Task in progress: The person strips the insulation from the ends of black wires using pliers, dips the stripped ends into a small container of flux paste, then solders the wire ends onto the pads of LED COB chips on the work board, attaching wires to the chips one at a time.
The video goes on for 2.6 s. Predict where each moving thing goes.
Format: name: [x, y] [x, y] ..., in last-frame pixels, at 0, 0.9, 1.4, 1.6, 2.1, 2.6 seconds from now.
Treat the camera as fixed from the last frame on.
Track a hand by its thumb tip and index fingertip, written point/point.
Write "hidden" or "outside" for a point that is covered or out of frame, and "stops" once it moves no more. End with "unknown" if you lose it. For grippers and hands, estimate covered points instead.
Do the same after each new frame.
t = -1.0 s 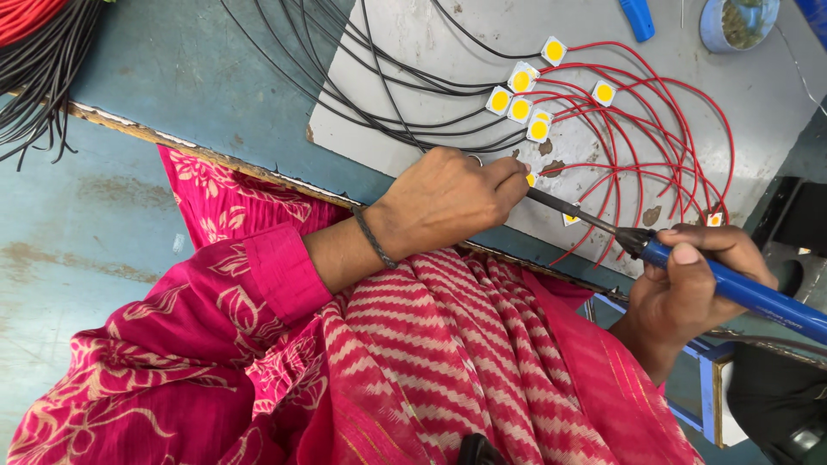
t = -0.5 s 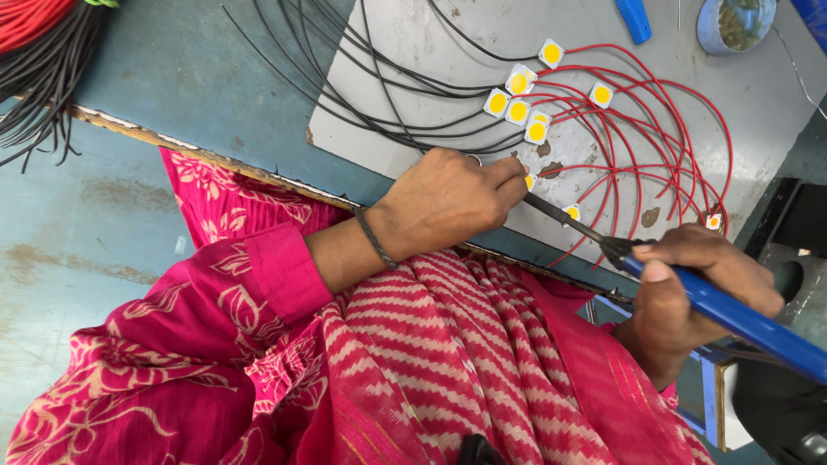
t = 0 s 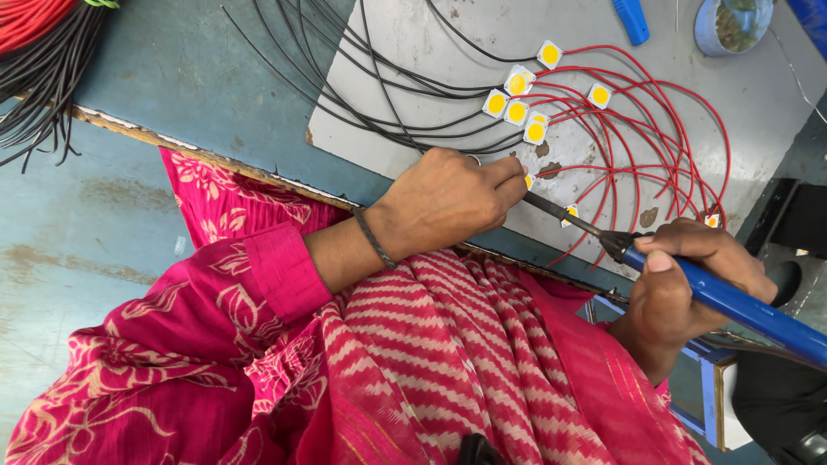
right hand: [662, 252]/[658, 240] [672, 259]/[667, 244] [667, 256]/[659, 245] [659, 253]/[656, 244] [661, 243]/[665, 238] [676, 251]/[692, 243]

